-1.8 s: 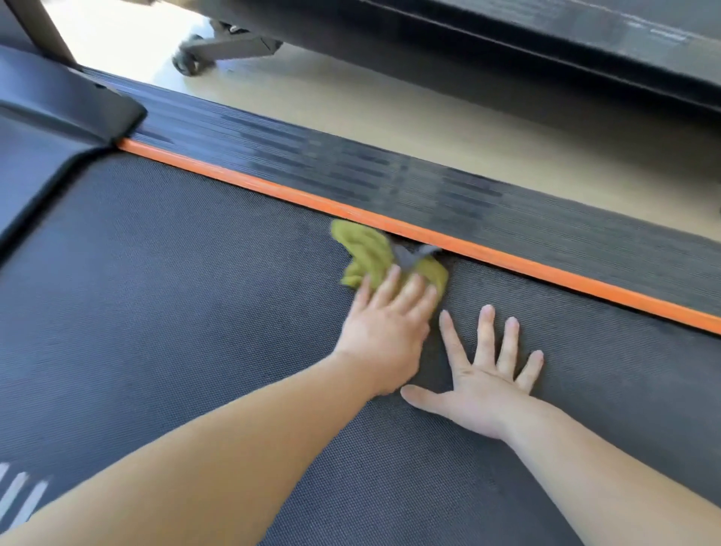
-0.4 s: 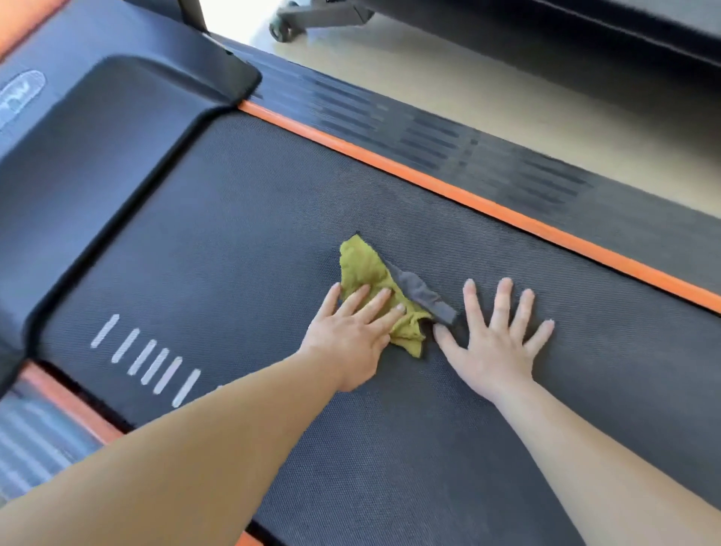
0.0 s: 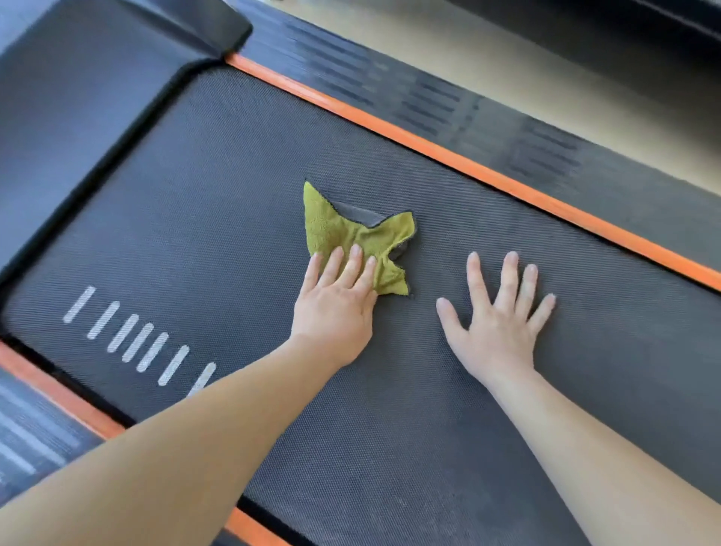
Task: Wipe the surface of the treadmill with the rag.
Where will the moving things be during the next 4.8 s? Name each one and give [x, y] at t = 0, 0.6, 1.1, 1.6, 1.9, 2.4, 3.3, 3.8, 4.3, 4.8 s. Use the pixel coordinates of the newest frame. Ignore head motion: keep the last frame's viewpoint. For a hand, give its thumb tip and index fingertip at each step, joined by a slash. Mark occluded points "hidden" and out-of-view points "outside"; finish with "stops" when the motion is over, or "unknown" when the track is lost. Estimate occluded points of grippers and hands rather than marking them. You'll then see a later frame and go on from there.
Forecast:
green and gray rag: [356, 239] [401, 323] [403, 311] [388, 282] [428, 340] [398, 262] [406, 245] [450, 294] [444, 241] [439, 183]
left hand: [370, 289]/[368, 253] [378, 378]/[388, 343] [394, 349]/[413, 314] [372, 312]/[384, 284] [392, 361]/[413, 338] [383, 289]/[392, 263] [425, 294]/[422, 267] [429, 325]/[445, 304] [452, 280]/[473, 249] [444, 200]/[441, 177]
right hand: [444, 301]/[476, 258] [469, 329]/[477, 290] [462, 326]/[478, 286] [461, 330]/[479, 293] [462, 337]/[477, 297] [464, 333]/[480, 295] [478, 335]/[483, 304] [512, 286]/[521, 257] stops

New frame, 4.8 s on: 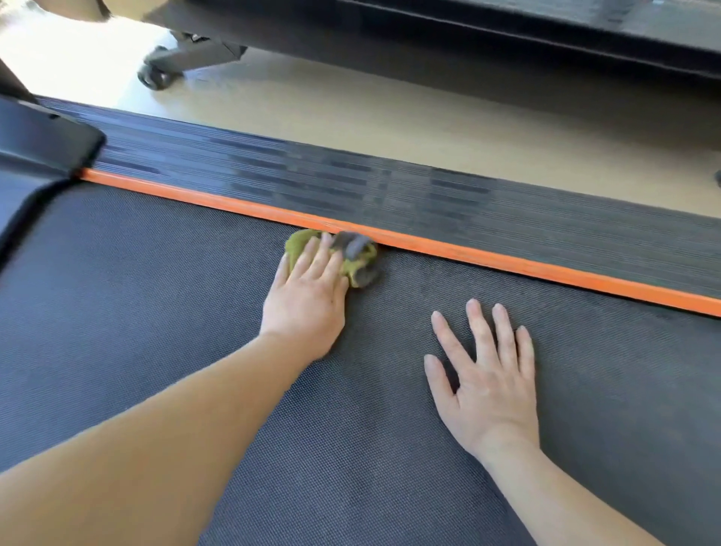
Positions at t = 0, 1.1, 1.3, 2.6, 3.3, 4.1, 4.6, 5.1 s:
green and gray rag: [336, 257] [308, 321] [359, 412] [291, 393] [381, 426] [357, 529] [357, 487] [325, 317]
left hand: [343, 276]/[339, 247] [311, 369]/[311, 340] [357, 474]/[366, 428] [287, 447]/[294, 398] [368, 479]/[387, 427] outside outside/[352, 497] [332, 358]/[336, 316]
right hand: [435, 358]/[442, 316] [441, 356]/[443, 316] [438, 354]/[441, 312] [416, 456]/[421, 403] [424, 461]/[427, 421] [419, 458]/[423, 405] [418, 458]/[422, 405] [412, 456]/[420, 406]

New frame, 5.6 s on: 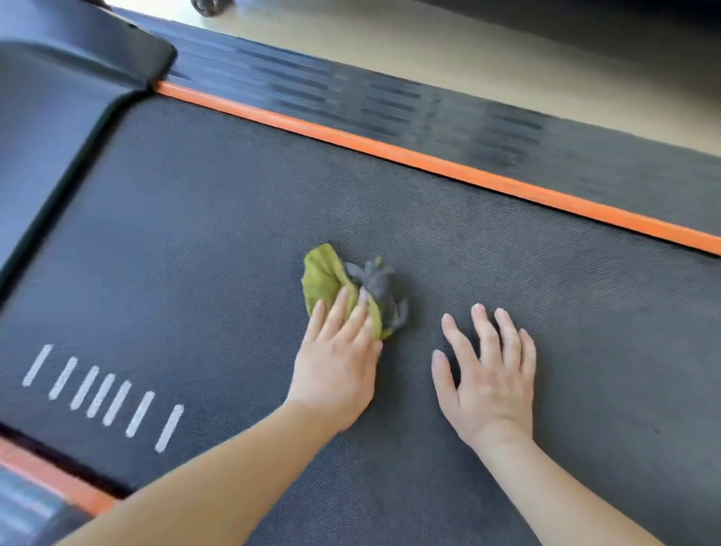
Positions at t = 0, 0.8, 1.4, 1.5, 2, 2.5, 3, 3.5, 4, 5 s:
green and gray rag: [351, 290] [305, 364] [362, 416] [372, 423] [301, 395] [236, 439] [276, 503] [290, 521] [311, 535] [332, 531]
left hand: [374, 344]/[367, 309] [316, 412]/[322, 370] [384, 483]/[382, 434] [367, 480]/[371, 434] [321, 436]/[308, 388] [284, 448]/[256, 413] [331, 502]/[286, 471] [346, 528]/[300, 496] outside/[320, 503] outside/[344, 499]
right hand: [446, 353]/[456, 319] [438, 411]/[442, 364] [426, 395]/[419, 352] [427, 394]/[418, 357] [424, 393]/[418, 353] [425, 401]/[422, 353] [420, 405]/[419, 353] stops

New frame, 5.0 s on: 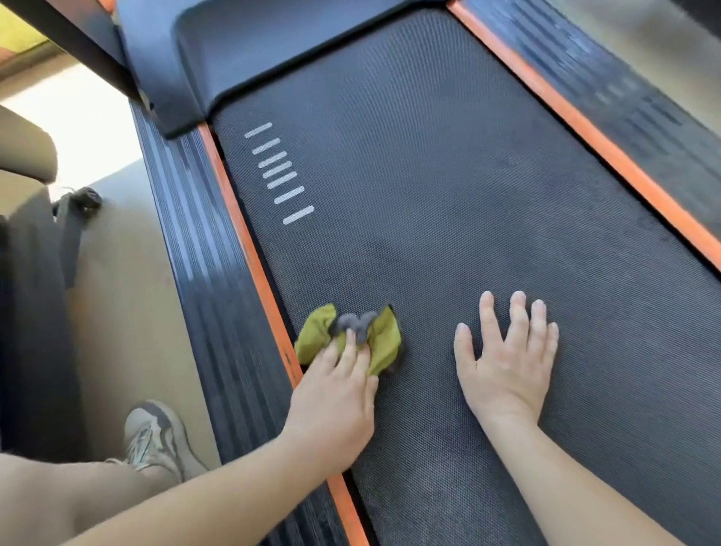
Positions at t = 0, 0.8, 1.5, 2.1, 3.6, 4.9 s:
green and gray rag: [349, 338] [353, 321] [360, 249] [480, 257] [591, 202] [628, 253]
left hand: [374, 373]/[366, 335] [387, 352]/[379, 313] [377, 271]/[366, 243] [492, 294]/[503, 262] [597, 236]/[607, 214] [624, 285]/[631, 264]
right hand: [467, 326]/[496, 296] [472, 327]/[494, 298] [494, 327]/[510, 296] [521, 321]/[549, 289] [550, 375]/[616, 303] [549, 377]/[613, 305]

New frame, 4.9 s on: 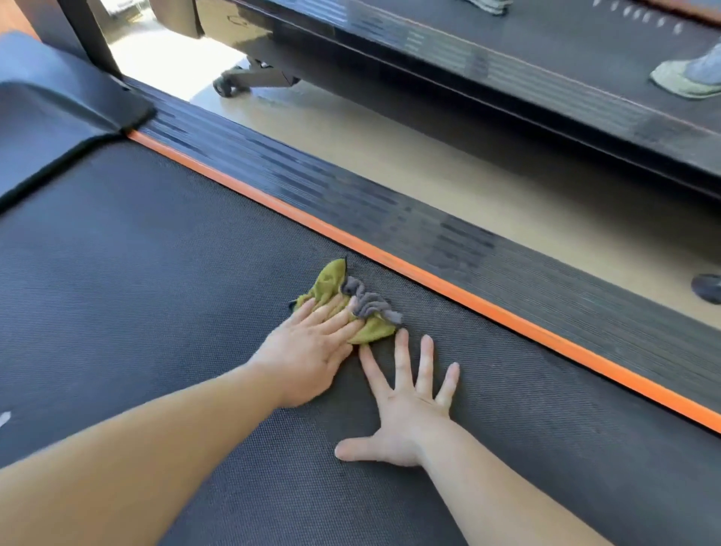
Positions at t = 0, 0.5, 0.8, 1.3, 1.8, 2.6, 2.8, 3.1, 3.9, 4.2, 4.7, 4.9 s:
green and gray rag: [347, 304] [310, 282] [300, 285] [283, 337] [320, 397] [337, 334] [371, 278] [338, 341] [314, 358] [387, 246] [316, 333] [319, 318]
left hand: [350, 338]/[361, 307] [320, 312]/[325, 282] [303, 309]/[310, 289] [316, 379]/[316, 358] [327, 446]/[336, 400] [244, 431]/[229, 377] stops
right hand: [337, 461]/[366, 350] [340, 460]/[366, 347] [338, 460]/[365, 348] [334, 460]/[366, 348] [325, 460]/[363, 345] [306, 378]/[307, 332] [363, 298]/[362, 274] [343, 376]/[307, 353] [333, 349]/[345, 356] [343, 284]/[364, 294] [316, 383]/[289, 363] [312, 342]/[343, 291]

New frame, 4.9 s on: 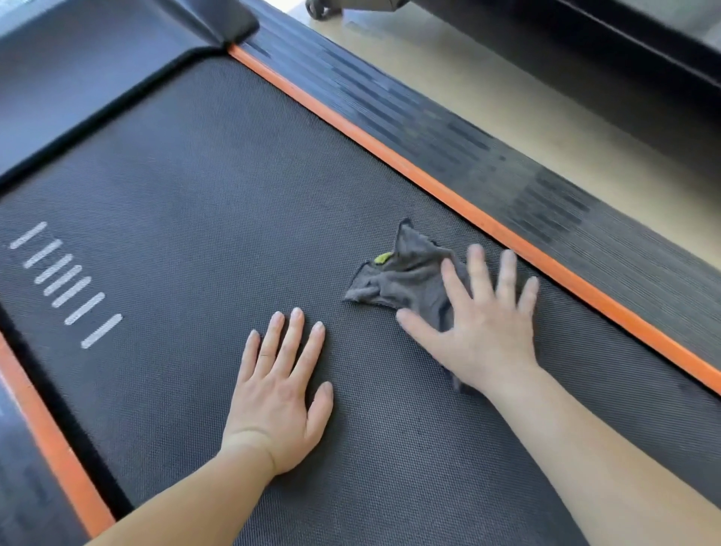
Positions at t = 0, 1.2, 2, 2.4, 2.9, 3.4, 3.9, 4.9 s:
green and gray rag: [417, 284] [467, 265] [454, 264] [460, 258] [419, 282] [480, 255] [473, 298] [416, 440]
right hand: [409, 308]/[444, 258] [433, 269]/[432, 276] [416, 300]/[424, 260] [428, 282]/[433, 254] [419, 314]/[417, 284] [489, 289]/[488, 264] [470, 345]/[467, 316] [401, 495]/[394, 445]

